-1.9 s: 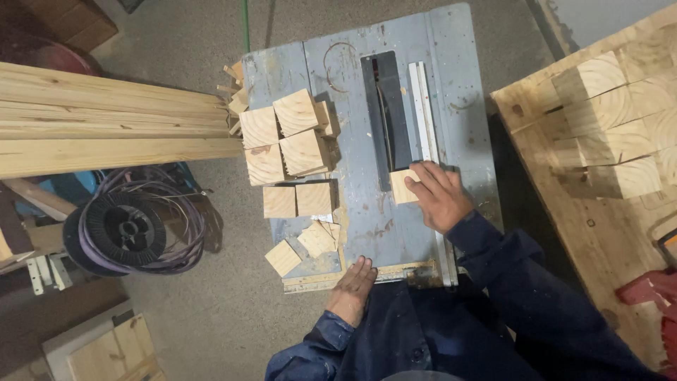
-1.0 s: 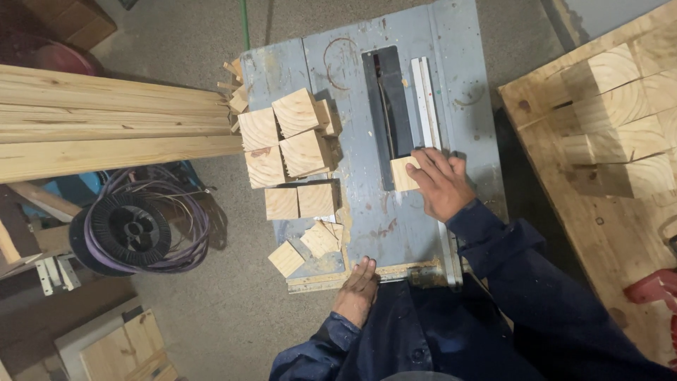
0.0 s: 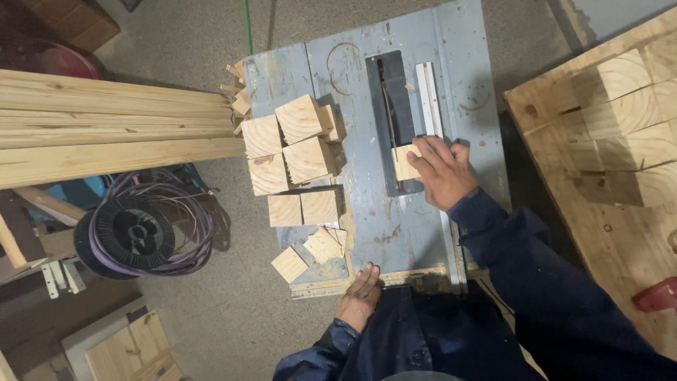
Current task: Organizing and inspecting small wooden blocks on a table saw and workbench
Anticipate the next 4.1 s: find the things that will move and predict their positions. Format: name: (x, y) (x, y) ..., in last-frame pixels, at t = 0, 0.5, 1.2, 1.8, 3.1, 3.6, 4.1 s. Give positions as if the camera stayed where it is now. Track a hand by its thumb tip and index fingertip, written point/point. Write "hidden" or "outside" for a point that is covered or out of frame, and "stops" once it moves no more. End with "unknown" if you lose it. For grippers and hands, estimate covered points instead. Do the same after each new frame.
small pine block: (408, 162) (406, 146) (414, 179) (428, 245) (395, 232) (388, 209) (387, 202)
left hand: (376, 290)/(381, 288) (377, 291)/(382, 285) (381, 290)/(382, 284) (376, 273)/(375, 262) (398, 256)/(388, 217) (382, 225)/(377, 192) (375, 219)/(376, 186)
right hand: (436, 176)/(413, 159) (427, 160)/(410, 143) (427, 195)/(413, 174) (437, 269)/(450, 223) (387, 258)/(395, 248) (384, 250)/(387, 227) (381, 246)/(389, 222)

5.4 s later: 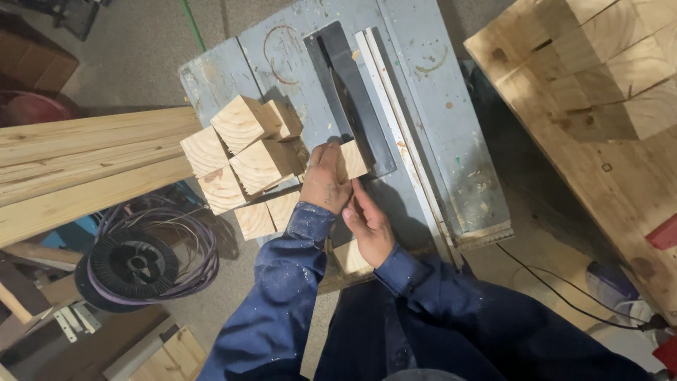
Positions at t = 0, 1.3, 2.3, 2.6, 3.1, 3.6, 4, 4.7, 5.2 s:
small pine block: (351, 161) (360, 263) (365, 203) (366, 199) (365, 194) (362, 186) (356, 173) (334, 124) (359, 235)
left hand: (344, 180)/(339, 144) (355, 273)/(344, 237) (357, 218)/(351, 183) (356, 214)/(353, 181) (356, 207)/(351, 174) (353, 200)/(347, 166) (348, 187)/(342, 155) (326, 148)/(321, 105) (357, 247)/(329, 212)
right hand: (345, 211)/(354, 179) (377, 283)/(399, 222) (358, 230)/(364, 213) (360, 228)/(366, 211) (356, 223)/(363, 205) (354, 217)/(361, 199) (345, 211)/(356, 188) (338, 249)/(336, 234) (386, 256)/(379, 250)

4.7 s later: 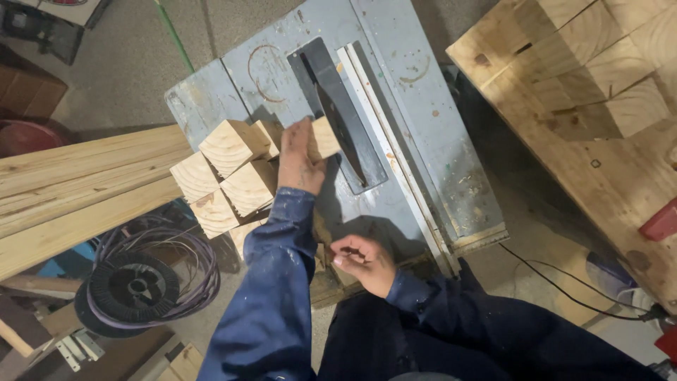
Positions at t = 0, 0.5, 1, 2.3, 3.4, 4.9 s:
small pine block: (323, 139) (351, 235) (435, 323) (532, 40) (528, 23) (528, 23)
small pine block: (284, 225) (284, 225) (284, 225) (284, 225) (342, 251) (384, 203)
left hand: (317, 161)/(308, 120) (352, 261)/(322, 227) (422, 327)/(415, 288) (550, 70)/(537, 42) (349, 278)/(318, 246) (387, 212)/(375, 204)
right hand: (335, 260)/(332, 245) (383, 266)/(375, 260) (449, 326)/(441, 276) (549, 230)/(538, 214) (412, 301)/(411, 249) (389, 229)/(377, 206)

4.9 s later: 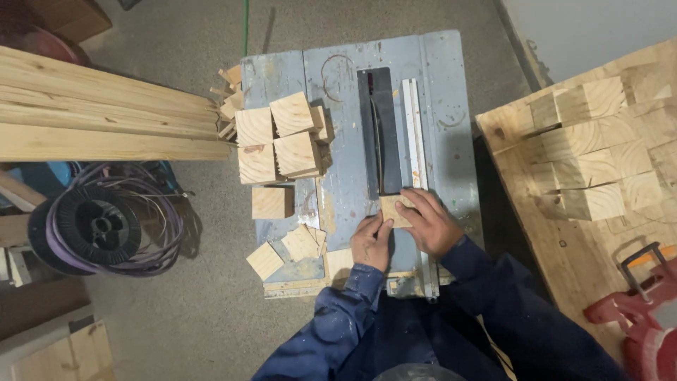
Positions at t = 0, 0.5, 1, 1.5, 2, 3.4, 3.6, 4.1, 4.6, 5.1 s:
small pine block: (397, 211) (396, 206) (393, 198) (390, 186) (389, 177) (391, 152) (395, 185) (398, 264) (393, 256) (397, 234)
thin square wood offcut: hidden hidden hidden hidden hidden (374, 159) (374, 159) (374, 159) (333, 211) (330, 213)
left hand: (391, 223)/(382, 213) (391, 217)/(382, 210) (386, 273)/(383, 253) (377, 274)/(382, 256) (374, 277)/(383, 257) (368, 254)/(370, 248) (356, 228)/(357, 230) (354, 189)/(348, 193) (327, 238)/(327, 228) (389, 249)/(382, 228)
right hand: (400, 228)/(396, 206) (399, 218)/(395, 198) (409, 205)/(397, 188) (405, 194)/(395, 178) (407, 188)/(394, 172) (398, 167)/(391, 146) (402, 199)/(397, 183) (405, 279)/(396, 255) (401, 283)/(412, 240) (405, 247)/(401, 218)

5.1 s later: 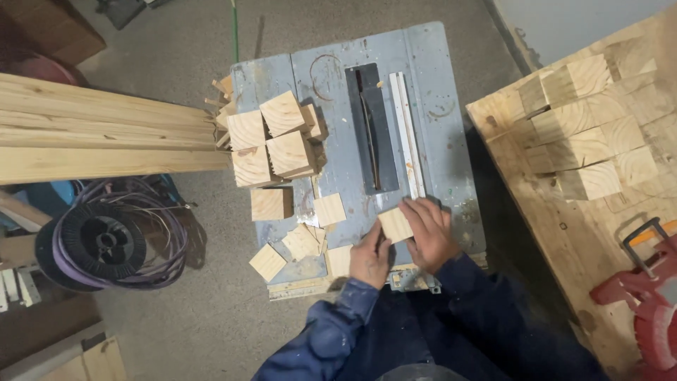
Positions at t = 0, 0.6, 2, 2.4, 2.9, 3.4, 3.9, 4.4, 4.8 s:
small pine block: (397, 224) (396, 205) (388, 173) (386, 161) (385, 138) (390, 175) (392, 246) (382, 243) (369, 215)
left hand: (390, 240)/(382, 219) (382, 252)/(383, 236) (373, 275)/(381, 259) (373, 276)/(382, 260) (375, 275)/(383, 260) (375, 269)/(382, 256) (387, 279)/(367, 239) (382, 260)/(370, 223) (377, 235)/(360, 201)
right hand: (405, 237)/(399, 208) (398, 217)/(393, 197) (395, 185)/(389, 167) (397, 175)/(387, 155) (394, 153)/(384, 132) (400, 192)/(390, 169) (404, 267)/(412, 224) (383, 271)/(400, 233) (356, 256)/(370, 231)

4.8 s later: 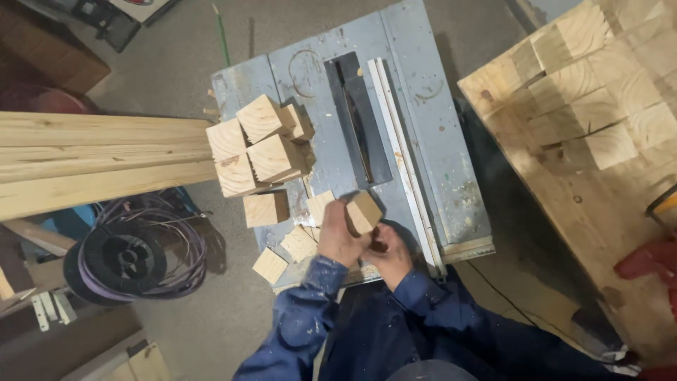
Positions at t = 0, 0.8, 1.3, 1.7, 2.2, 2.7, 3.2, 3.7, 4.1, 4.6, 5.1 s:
small pine block: (363, 212) (360, 198) (358, 196) (356, 187) (351, 164) (345, 132) (360, 226) (356, 204) (358, 199) (359, 197) (358, 188)
left hand: (371, 232)/(351, 199) (355, 213)/(352, 184) (353, 211)/(350, 182) (351, 200)/(347, 171) (346, 179)/(341, 146) (337, 154)/(330, 117) (353, 229)/(346, 212) (356, 220)/(349, 188) (358, 214)/(352, 182) (359, 214)/(353, 180) (358, 202)/(350, 171)
right hand: (355, 254)/(368, 227) (358, 237)/(366, 213) (357, 234)/(366, 210) (354, 227)/(363, 203) (340, 212)/(352, 187) (333, 265)/(337, 247) (361, 256)/(378, 219) (360, 226)/(363, 214) (357, 232)/(365, 214) (358, 234)/(368, 215) (353, 228)/(362, 207)

